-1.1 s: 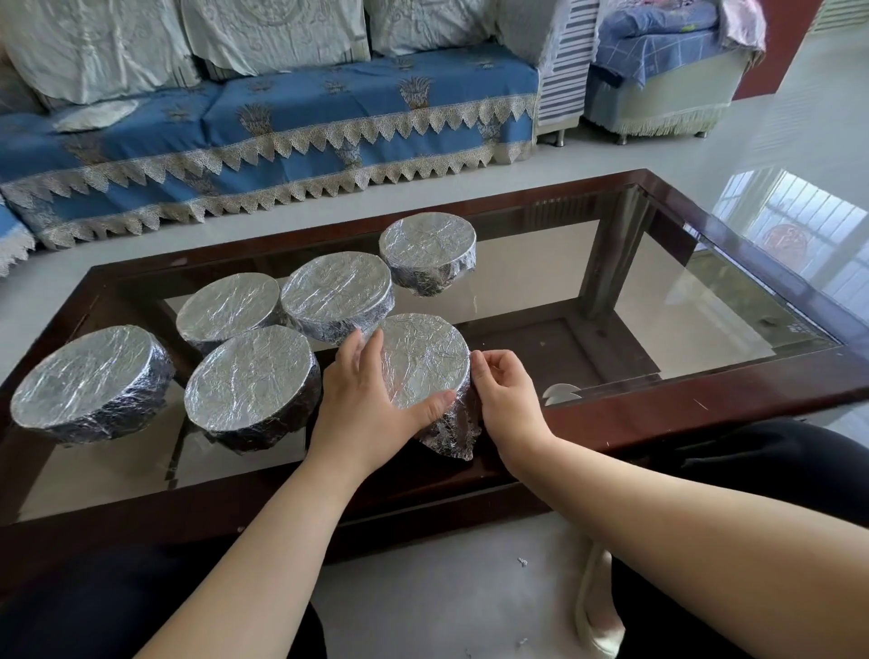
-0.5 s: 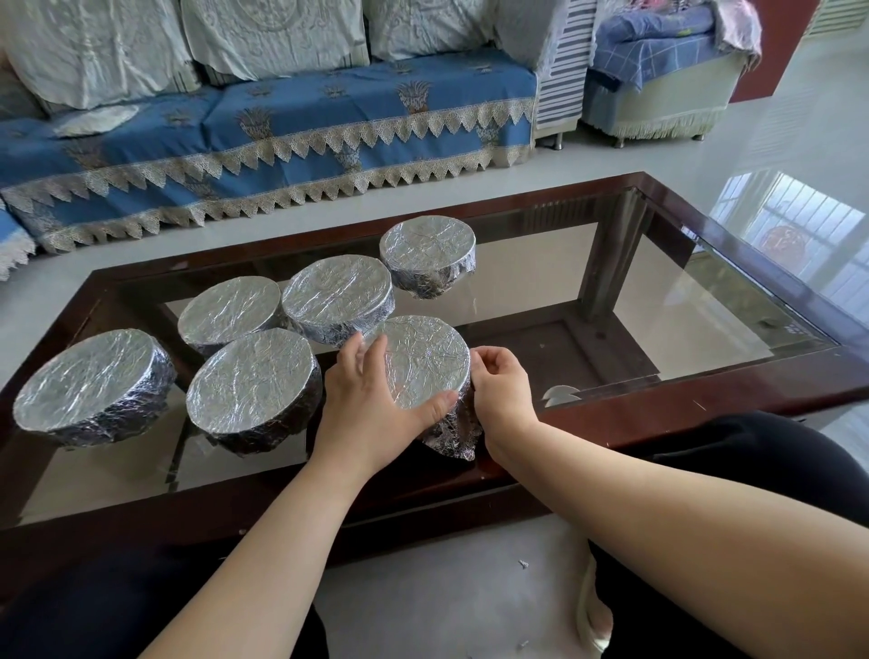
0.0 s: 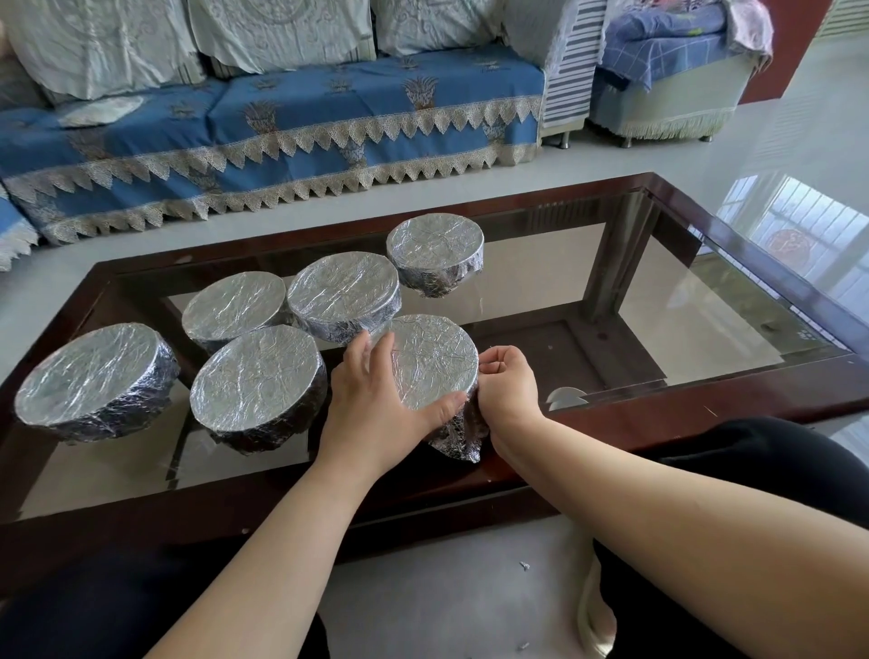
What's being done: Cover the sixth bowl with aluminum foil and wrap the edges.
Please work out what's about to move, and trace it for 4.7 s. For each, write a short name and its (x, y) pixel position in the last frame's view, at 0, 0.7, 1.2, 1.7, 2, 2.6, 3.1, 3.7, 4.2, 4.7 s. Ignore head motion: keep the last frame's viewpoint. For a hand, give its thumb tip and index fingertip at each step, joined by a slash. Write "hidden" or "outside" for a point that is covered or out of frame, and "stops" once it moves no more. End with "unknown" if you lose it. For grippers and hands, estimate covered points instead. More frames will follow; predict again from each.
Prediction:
foil-covered bowl: (430, 374) (429, 372) (434, 380) (441, 381) (443, 381) (443, 382) (438, 384) (440, 386) (443, 390) (450, 387)
left hand: (460, 395)/(386, 326) (459, 391)/(384, 326) (443, 381)/(376, 333) (468, 433)/(403, 324) (473, 433)/(407, 328) (474, 430)/(408, 333) (471, 427)/(401, 336) (468, 436)/(396, 338) (471, 443)/(388, 329) (482, 438)/(399, 333)
right hand: (472, 379)/(476, 362) (495, 371)/(479, 353) (479, 345)/(482, 344) (490, 363)/(480, 359) (494, 366)/(483, 363) (479, 368)/(478, 375) (514, 360)/(493, 365) (504, 362)/(481, 359) (493, 350)/(478, 368) (495, 339)/(485, 362)

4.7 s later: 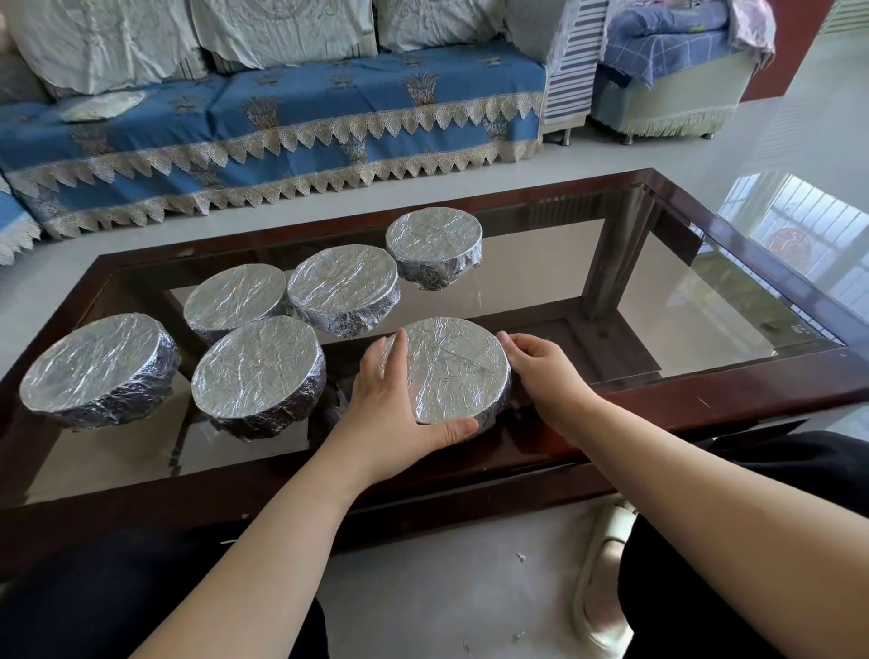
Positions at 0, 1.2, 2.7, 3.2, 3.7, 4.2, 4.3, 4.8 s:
left hand: (477, 425)/(397, 324) (478, 416)/(404, 323) (481, 423)/(397, 327) (486, 421)/(399, 327) (485, 418)/(401, 324) (502, 416)/(398, 320) stops
right hand: (492, 331)/(481, 354) (477, 349)/(480, 350) (501, 331)/(486, 378) (475, 313)/(462, 313) (497, 313)/(465, 318) (537, 316)/(511, 318) (527, 330)/(507, 336) (522, 353)/(515, 372)

